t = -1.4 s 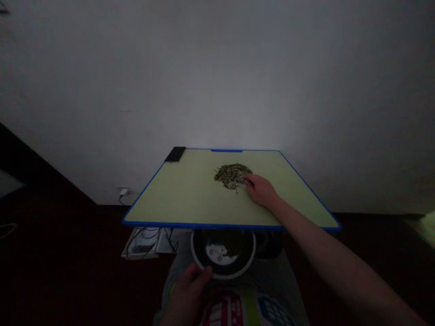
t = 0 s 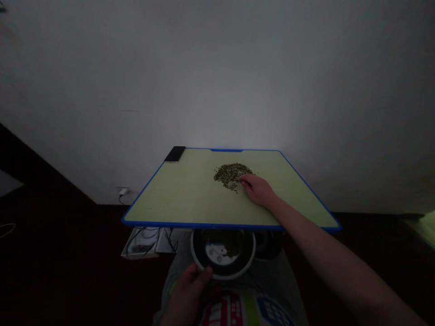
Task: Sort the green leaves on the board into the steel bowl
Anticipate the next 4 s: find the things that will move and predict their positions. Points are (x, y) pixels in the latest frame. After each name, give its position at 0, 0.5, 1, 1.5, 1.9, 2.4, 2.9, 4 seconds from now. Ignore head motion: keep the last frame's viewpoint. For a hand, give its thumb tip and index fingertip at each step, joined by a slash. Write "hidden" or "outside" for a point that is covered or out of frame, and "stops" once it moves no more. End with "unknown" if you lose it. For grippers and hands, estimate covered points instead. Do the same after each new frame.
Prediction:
small clear plastic scraper: (238, 183) (239, 183) (234, 185) (236, 185) (233, 195) (228, 197) (220, 197) (218, 219)
right hand: (243, 183)/(239, 180) (244, 183)/(239, 180) (240, 183)/(235, 182) (240, 184)/(237, 182) (237, 191)/(234, 190) (232, 194)/(233, 194) (221, 194)/(219, 194) (224, 214)/(222, 214)

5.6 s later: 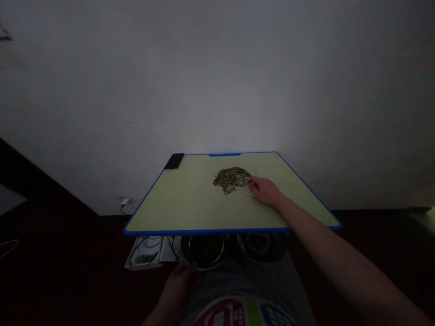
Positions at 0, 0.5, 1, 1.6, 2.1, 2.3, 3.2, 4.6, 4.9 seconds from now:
steel bowl with green leaves: (205, 249) (200, 250) (195, 250) stops
steel bowl with pale scraps: (262, 245) (262, 245) (262, 245) (262, 245) (266, 247) (269, 248) (237, 248) stops

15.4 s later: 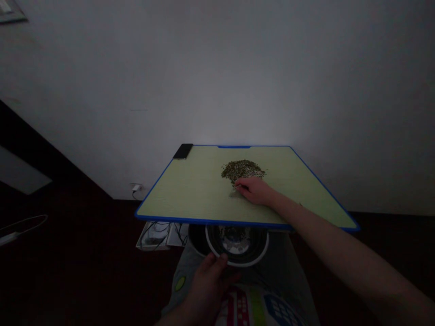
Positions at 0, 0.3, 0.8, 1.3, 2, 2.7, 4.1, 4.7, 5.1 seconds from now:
steel bowl with pale scraps: (237, 241) (237, 241) (237, 241) (237, 241) (233, 240) (233, 240) (238, 241) (266, 241) (269, 241)
small clear plastic scraper: (235, 192) (234, 196) (233, 210) (233, 214) (226, 204) (230, 225) (254, 188) (266, 183) (264, 184)
left hand: (229, 252)/(228, 251) (230, 252)/(230, 250) (230, 252)/(230, 249) (230, 252)/(231, 247) (227, 252)/(226, 249) (228, 252)/(227, 249) (230, 250)/(230, 249) (254, 244)/(253, 242) (260, 244)/(260, 242)
right hand: (238, 189)/(235, 188) (237, 191)/(234, 191) (235, 204)/(233, 205) (235, 207)/(232, 208) (228, 198)/(226, 199) (234, 221)/(232, 221) (259, 185)/(258, 185) (271, 181)/(271, 182) (269, 181)/(269, 183)

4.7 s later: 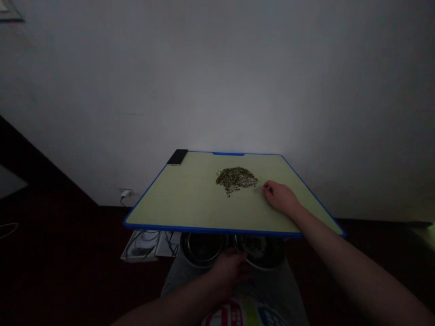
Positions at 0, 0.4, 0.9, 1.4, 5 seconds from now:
steel bowl with green leaves: (203, 247) (203, 247) (203, 247) (203, 247) (219, 255)
small clear plastic scraper: (260, 191) (258, 191) (258, 192) (265, 185) (243, 191)
left hand: (248, 253)/(247, 251) (254, 253)/(254, 251) (249, 255)/(252, 260) (193, 274)/(193, 284) (211, 267)/(208, 267)
right hand: (264, 189)/(264, 189) (263, 189)/(262, 190) (263, 190)/(262, 191) (269, 184)/(269, 185) (248, 187)/(245, 186)

